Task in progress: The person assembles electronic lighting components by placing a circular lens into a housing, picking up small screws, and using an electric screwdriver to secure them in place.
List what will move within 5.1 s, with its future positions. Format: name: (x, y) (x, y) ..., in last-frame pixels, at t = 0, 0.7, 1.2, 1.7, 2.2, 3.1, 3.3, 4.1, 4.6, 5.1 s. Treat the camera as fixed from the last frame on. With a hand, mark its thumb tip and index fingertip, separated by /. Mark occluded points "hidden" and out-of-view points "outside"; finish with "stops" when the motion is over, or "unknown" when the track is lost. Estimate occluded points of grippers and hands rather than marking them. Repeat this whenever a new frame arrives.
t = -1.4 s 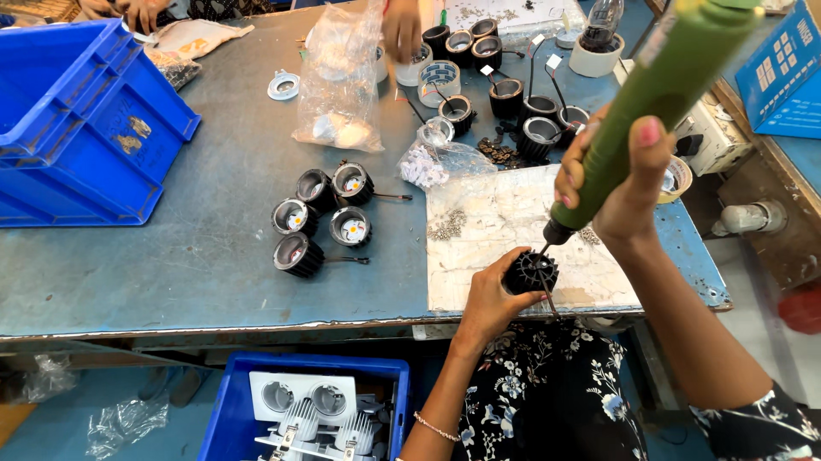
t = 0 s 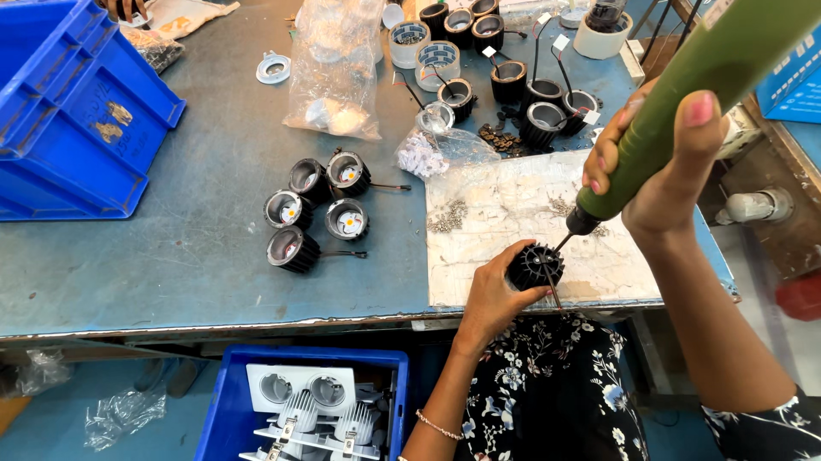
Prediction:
green electric screwdriver: (673, 113) (664, 117) (643, 112) (651, 114) (662, 111) (651, 120) (656, 121) (706, 97) outside outside
black finned LED light housing: (535, 268) (537, 267) (537, 268) (537, 268) (537, 267) (536, 270) (537, 270) (534, 270) (523, 265) (490, 252)
left hand: (550, 295)/(534, 242) (553, 295)/(533, 241) (558, 293)/(534, 247) (557, 294)/(535, 246) (556, 296)/(537, 251) (556, 297)/(535, 250) (556, 296)/(536, 249) (556, 296)/(534, 251) (525, 274)/(513, 241) (456, 237)/(500, 238)
right hand: (709, 108)/(639, 134) (618, 119)/(641, 121) (583, 127)/(604, 140) (585, 131)/(603, 148) (594, 126)/(605, 148) (585, 150)/(602, 144) (590, 157)/(608, 145) (637, 113)/(656, 103) (680, 229)/(726, 219) (558, 249)/(567, 231)

